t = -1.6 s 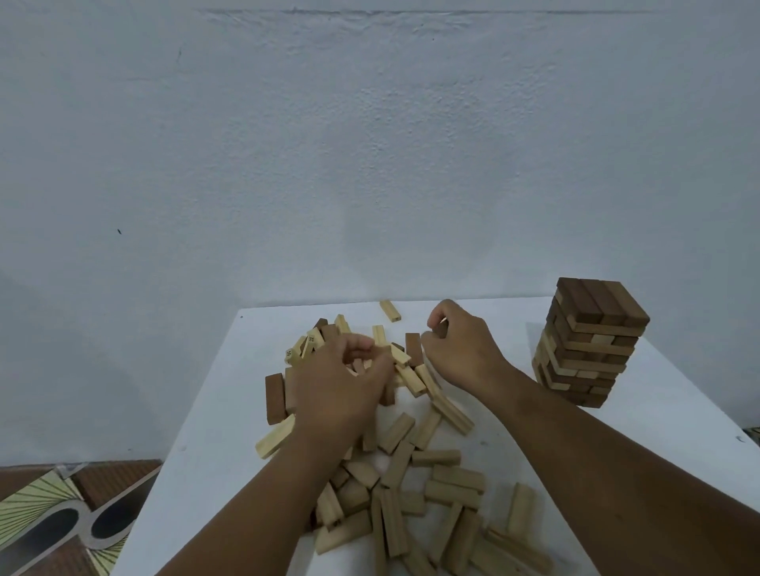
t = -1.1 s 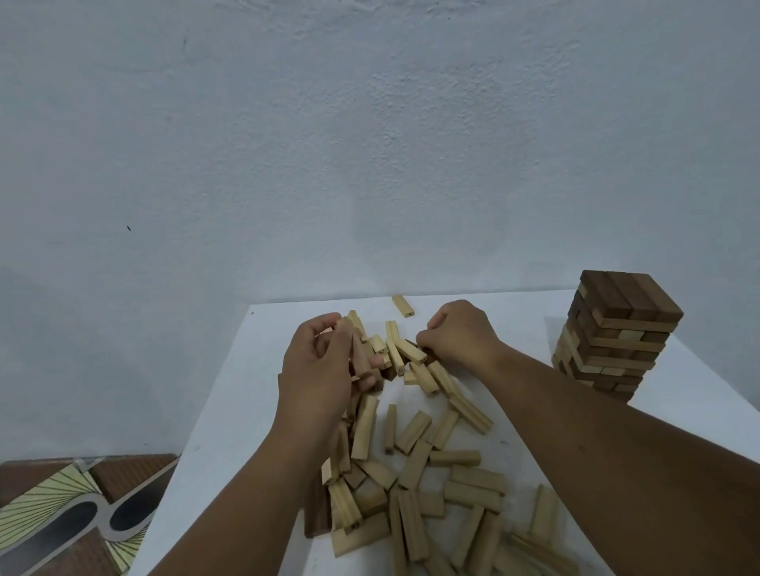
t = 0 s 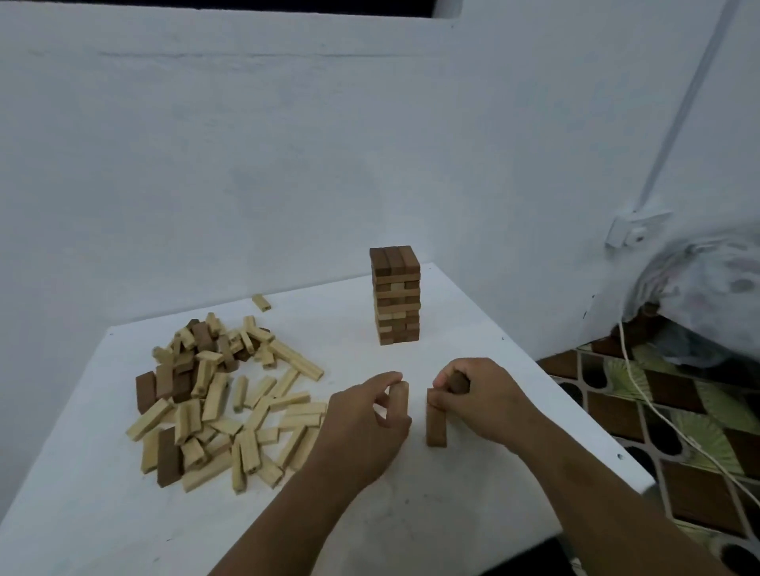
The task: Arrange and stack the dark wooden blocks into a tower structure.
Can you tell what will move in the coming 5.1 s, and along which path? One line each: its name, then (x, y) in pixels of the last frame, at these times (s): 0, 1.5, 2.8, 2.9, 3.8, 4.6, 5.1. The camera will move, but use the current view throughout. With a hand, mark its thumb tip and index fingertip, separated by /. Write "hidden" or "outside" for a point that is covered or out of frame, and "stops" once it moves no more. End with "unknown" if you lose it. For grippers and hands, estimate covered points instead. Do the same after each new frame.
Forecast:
light brown wooden block: (398, 404) (412, 432) (423, 443) (422, 443) (422, 430) (399, 254) (397, 257)
medium brown wooden block: (436, 419) (428, 423) (423, 424) (422, 425) (422, 412) (395, 243) (394, 248)
dark brown wooden block: (458, 382) (442, 417) (418, 408) (418, 408) (417, 397) (392, 234) (393, 241)
left hand: (407, 385)/(404, 366) (404, 430)/(418, 403) (411, 451)/(407, 422) (410, 449)/(409, 424) (405, 442)/(403, 416) (378, 264)/(359, 235) (380, 266)/(360, 235)
right hand: (430, 392)/(435, 389) (428, 452)/(432, 412) (437, 449)/(422, 407) (438, 448)/(422, 407) (444, 446)/(429, 401) (418, 260)/(424, 230) (415, 265)/(420, 236)

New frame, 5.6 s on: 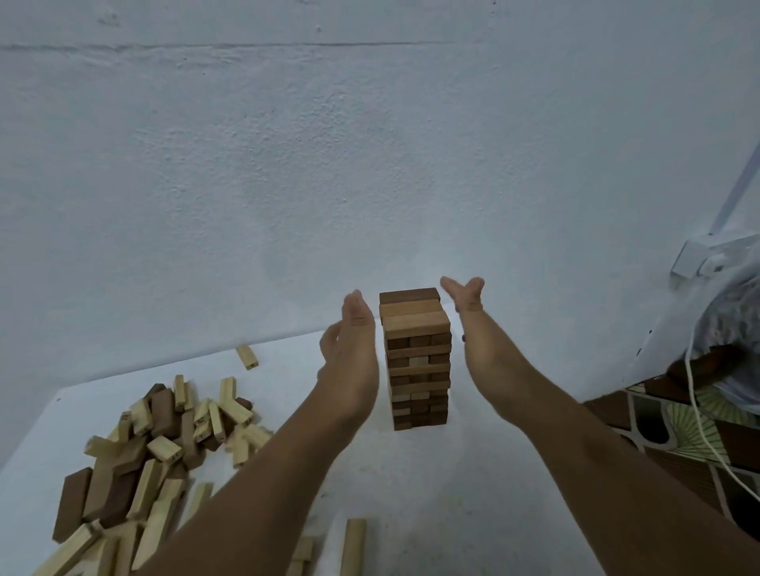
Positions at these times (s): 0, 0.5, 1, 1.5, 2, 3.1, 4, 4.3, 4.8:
reddish brown wooden block: (71, 505) (71, 505) (71, 505) (71, 505) (71, 505) outside hidden hidden hidden
tan wooden block: (99, 489) (99, 489) (99, 489) (99, 489) (99, 489) (99, 489) (88, 480) (88, 478) (88, 473)
dark brown wooden block: hidden hidden hidden hidden hidden (124, 408) (155, 395) (187, 400) (281, 458)
medium brown wooden block: (164, 413) (164, 413) (164, 413) (164, 413) (164, 413) (147, 425) hidden hidden hidden
left hand: (353, 292)/(352, 291) (367, 294)/(372, 304) (345, 304)/(349, 302) (98, 475)/(106, 485) (42, 524)/(40, 490) outside/(6, 476) (91, 475)/(42, 494) (108, 468)/(67, 478) (100, 477)/(64, 470)
right hand: (474, 275)/(438, 271) (468, 277)/(427, 284) (421, 276)/(426, 254) (208, 446)/(207, 429) (114, 516)/(107, 494) (148, 414)/(128, 384) (180, 386)/(156, 387) (197, 404)/(181, 402) (286, 471)/(267, 464)

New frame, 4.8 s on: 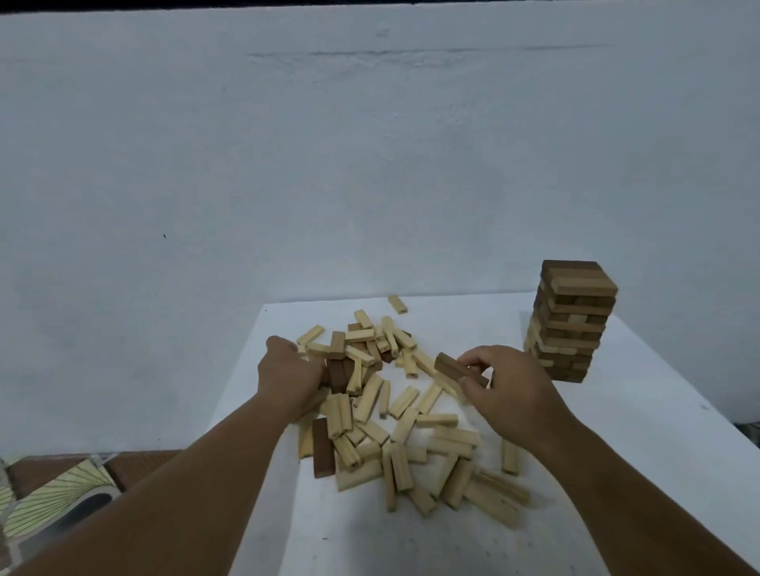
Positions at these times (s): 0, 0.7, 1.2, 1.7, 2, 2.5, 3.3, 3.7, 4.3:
reddish brown wooden block: hidden hidden hidden (516, 402) (488, 403) (448, 403) stops
tan wooden block: (316, 355) (323, 348) (520, 421) (554, 444) (540, 434) (544, 437) (586, 471) (582, 471) (606, 383)
dark brown wooden block: (460, 371) (506, 410) (567, 449) (598, 474) (598, 474) (598, 474) (606, 475) (603, 476) (632, 384)
medium brown wooden block: hidden hidden hidden hidden (629, 451) (636, 479) (641, 486) (635, 482) (676, 389)
left hand: (318, 361)/(295, 351) (331, 349)/(291, 339) (527, 419)/(490, 382) (535, 401)/(519, 395) (468, 387)/(470, 374) (552, 432)/(538, 423) (574, 484)/(578, 458) (606, 499)/(582, 461) (636, 421)/(604, 347)
right hand: (466, 379)/(453, 370) (496, 396)/(504, 400) (569, 435)/(589, 460) (646, 454)/(643, 447) (621, 451)/(621, 419) (635, 466)/(632, 461) (626, 511)/(628, 458) (613, 513)/(616, 451) (653, 426)/(654, 360)

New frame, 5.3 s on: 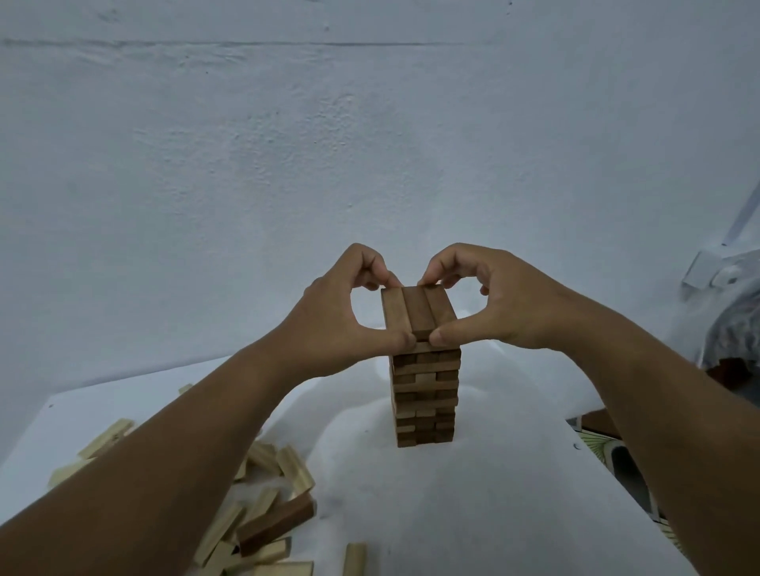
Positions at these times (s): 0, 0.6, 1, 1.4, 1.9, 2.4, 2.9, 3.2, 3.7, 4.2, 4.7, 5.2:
reddish brown wooden block: (275, 524) (275, 524) (275, 524) (275, 524) (266, 527) (200, 573) outside outside outside outside outside outside
very dark wooden block: (121, 515) (121, 515) (121, 515) (121, 515) (121, 515) (121, 515) (105, 509) (95, 506) (118, 575) outside outside outside
left hand: (412, 339)/(386, 282) (416, 342)/(393, 269) (343, 335)/(325, 284) (182, 489)/(180, 455) outside outside outside outside outside outside outside outside
right hand: (430, 335)/(426, 283) (430, 346)/(427, 283) (406, 312)/(413, 266) (258, 483)/(249, 452) (268, 544)/(224, 532) (155, 525)/(121, 558) (75, 521)/(96, 509) (102, 510)/(118, 498) outside outside outside outside

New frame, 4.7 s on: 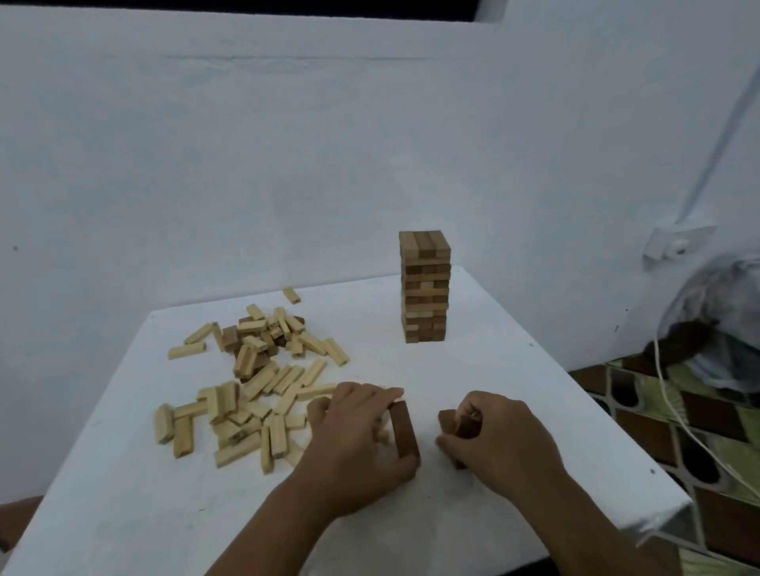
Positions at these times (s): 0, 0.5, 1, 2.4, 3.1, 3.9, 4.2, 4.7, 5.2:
reddish brown wooden block: (450, 430) (462, 439) (461, 441) (452, 437) (452, 436) (451, 435) (451, 412) (436, 256) (428, 231)
reddish brown wooden block: (404, 432) (441, 439) (443, 441) (451, 456) (453, 456) (451, 455) (452, 431) (438, 271) (430, 241)
very dark wooden block: (469, 424) (485, 419) (476, 438) (448, 420) (447, 419) (446, 419) (450, 396) (433, 245) (425, 223)
left hand: (421, 451)/(407, 384) (464, 466)/(437, 410) (453, 469)/(439, 417) (434, 466)/(432, 438) (431, 464)/(423, 435) (433, 467)/(427, 435) (433, 448)/(430, 408) (413, 280)/(395, 242) (412, 248)/(394, 214)
right hand: (437, 434)/(463, 431) (480, 418)/(491, 402) (460, 439)/(467, 416) (469, 465)/(452, 426) (482, 469)/(468, 431) (474, 471)/(465, 428) (475, 447)/(480, 400) (463, 281)/(475, 240) (450, 247)/(456, 214)

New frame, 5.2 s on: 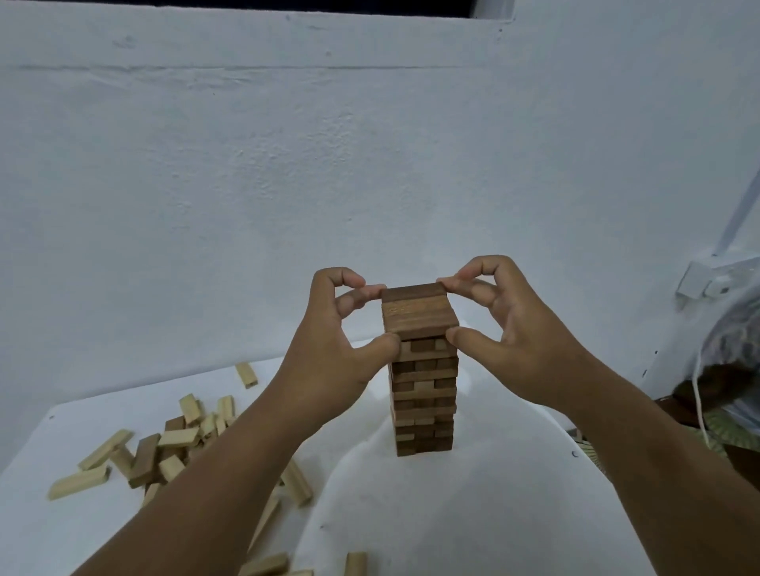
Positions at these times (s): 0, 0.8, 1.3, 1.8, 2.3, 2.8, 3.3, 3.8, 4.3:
tan wooden block: (145, 460) (145, 460) (144, 459) (144, 458) (143, 456) (115, 474) (128, 494) (118, 521) outside
dark brown wooden block: hidden hidden hidden hidden (227, 449) (234, 450) (233, 435) (302, 521) outside
reddish brown wooden block: hidden hidden hidden hidden (152, 503) (152, 503) (147, 519) (160, 543) outside
left hand: (395, 337)/(367, 289) (354, 346)/(322, 289) (101, 538)/(94, 514) (127, 453)/(148, 428) (130, 462)/(133, 465) (73, 504)/(100, 500) (149, 520)/(135, 491) (164, 518)/(165, 486) outside
right hand: (452, 333)/(458, 284) (446, 317)/(461, 266) (215, 528)/(208, 476) (210, 446)/(201, 420) (238, 439)/(232, 434) (253, 443)/(234, 447) (248, 442)/(238, 434) (305, 537)/(307, 535) outside

